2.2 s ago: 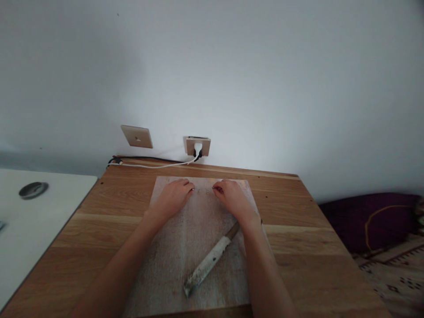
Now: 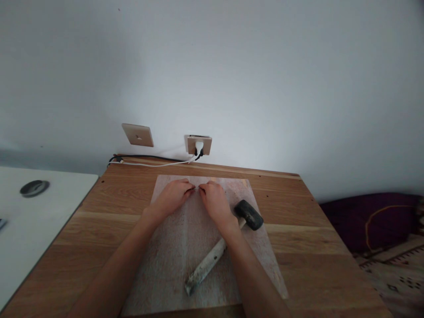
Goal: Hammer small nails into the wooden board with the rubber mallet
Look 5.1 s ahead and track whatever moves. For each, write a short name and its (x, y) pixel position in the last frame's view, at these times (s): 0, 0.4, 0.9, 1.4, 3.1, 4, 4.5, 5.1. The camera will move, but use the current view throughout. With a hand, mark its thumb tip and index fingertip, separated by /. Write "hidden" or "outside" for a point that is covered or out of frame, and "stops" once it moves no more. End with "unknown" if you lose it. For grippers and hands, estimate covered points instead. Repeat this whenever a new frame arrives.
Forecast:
right hand: (202, 188)/(198, 192) (202, 189)/(198, 192) (203, 190)/(196, 191) (207, 187)/(199, 185) (203, 189)/(194, 190) (216, 181)/(206, 179) (217, 181)/(207, 180) (242, 185)/(231, 180)

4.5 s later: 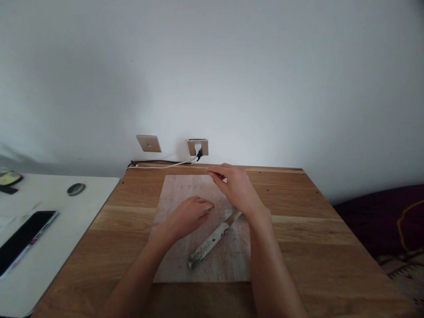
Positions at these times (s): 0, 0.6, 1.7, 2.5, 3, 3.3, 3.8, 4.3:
pale wooden board: (201, 223) (201, 223) (188, 222) (146, 220) (146, 220) (146, 221) (155, 221) (184, 224)
left hand: (205, 214)/(212, 215) (162, 263)/(173, 255) (142, 260)/(152, 250) (91, 260)/(98, 247) (88, 258)/(92, 246) (90, 260)/(95, 248) (90, 270)/(109, 258) (123, 264)/(133, 254)
right hand: (211, 173)/(203, 173) (224, 170)/(216, 167) (241, 257)/(247, 240) (196, 259)/(203, 239) (194, 259)/(200, 238) (197, 255)/(202, 238) (207, 253)/(211, 237) (242, 256)/(246, 241)

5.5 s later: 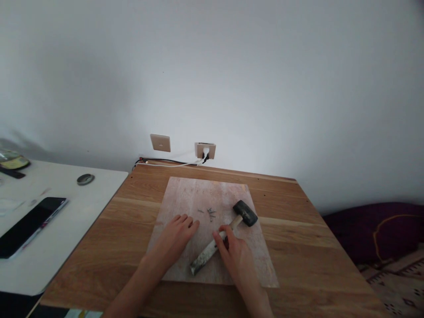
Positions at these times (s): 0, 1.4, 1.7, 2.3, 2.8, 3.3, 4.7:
black rubber mallet with white handle: (227, 231) hidden (258, 241) (253, 222) (252, 221) (251, 221) (255, 233)
left hand: (187, 232)/(197, 229) (238, 195)/(237, 191) (238, 195)/(236, 191) unknown

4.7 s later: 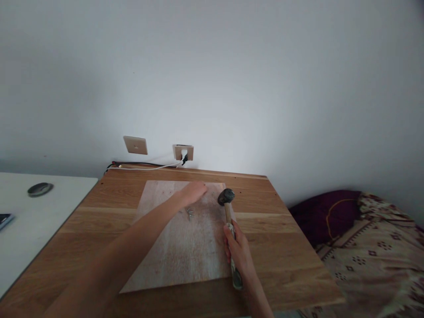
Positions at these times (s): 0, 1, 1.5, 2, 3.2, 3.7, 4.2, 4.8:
black rubber mallet with white handle: (230, 229) (230, 229) (225, 222) (220, 216) (221, 234) (222, 233) (222, 233) (210, 215)
left hand: (208, 197)/(208, 191) (209, 193)/(208, 189) (209, 193)/(207, 187) (209, 192)/(207, 188) (189, 214)/(186, 214) (199, 197)/(198, 193) (202, 195)/(201, 192) (201, 193)/(200, 187)
right hand: (222, 224)/(223, 230) (222, 224)/(224, 231) (217, 219)/(218, 225) (212, 213)/(214, 217) (214, 228)/(215, 228) (214, 229)/(214, 231) (214, 229)/(214, 229) (203, 214)/(203, 218)

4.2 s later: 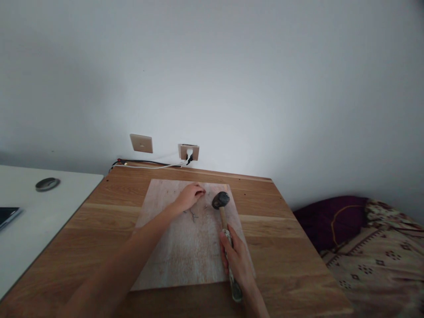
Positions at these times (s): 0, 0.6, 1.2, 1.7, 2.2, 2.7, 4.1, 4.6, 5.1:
black rubber mallet with white handle: (227, 235) (216, 216) (227, 233) (229, 237) (230, 238) (229, 238) (213, 232) stops
left hand: (207, 196)/(206, 193) (205, 193)/(204, 187) (202, 199)/(207, 195) (202, 202)/(208, 203) (194, 192)/(198, 191) (198, 193)/(196, 191) (181, 214)/(182, 214) (191, 194)/(191, 190) (189, 192)/(192, 193)
right hand: (220, 231)/(218, 231) (209, 215)/(208, 219) (219, 230)/(219, 235) (221, 234)/(223, 241) (221, 234)/(223, 241) (221, 235)/(223, 242) (206, 230)/(207, 234) (205, 229)/(205, 232) (204, 229)/(205, 231)

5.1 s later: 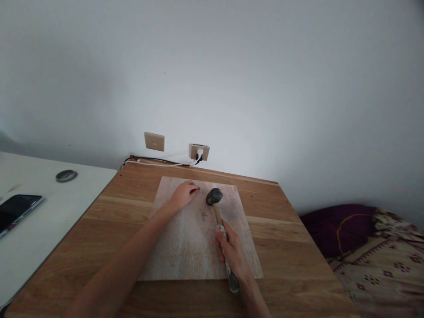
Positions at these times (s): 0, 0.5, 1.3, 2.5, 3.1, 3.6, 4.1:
black rubber mallet with white handle: (221, 230) (211, 213) (226, 235) (226, 236) (207, 214) (201, 213) (205, 215)
left hand: (197, 190)/(200, 191) (200, 190)/(199, 185) (200, 212)/(206, 212) (193, 189)/(192, 186) (194, 189)/(193, 184) (194, 188)/(192, 181) (191, 190)/(192, 181)
right hand: (214, 226)/(213, 229) (204, 211)/(204, 214) (219, 232)/(217, 230) (218, 232)/(218, 235) (199, 213)/(200, 215) (195, 213)/(194, 208) (199, 213)/(198, 212)

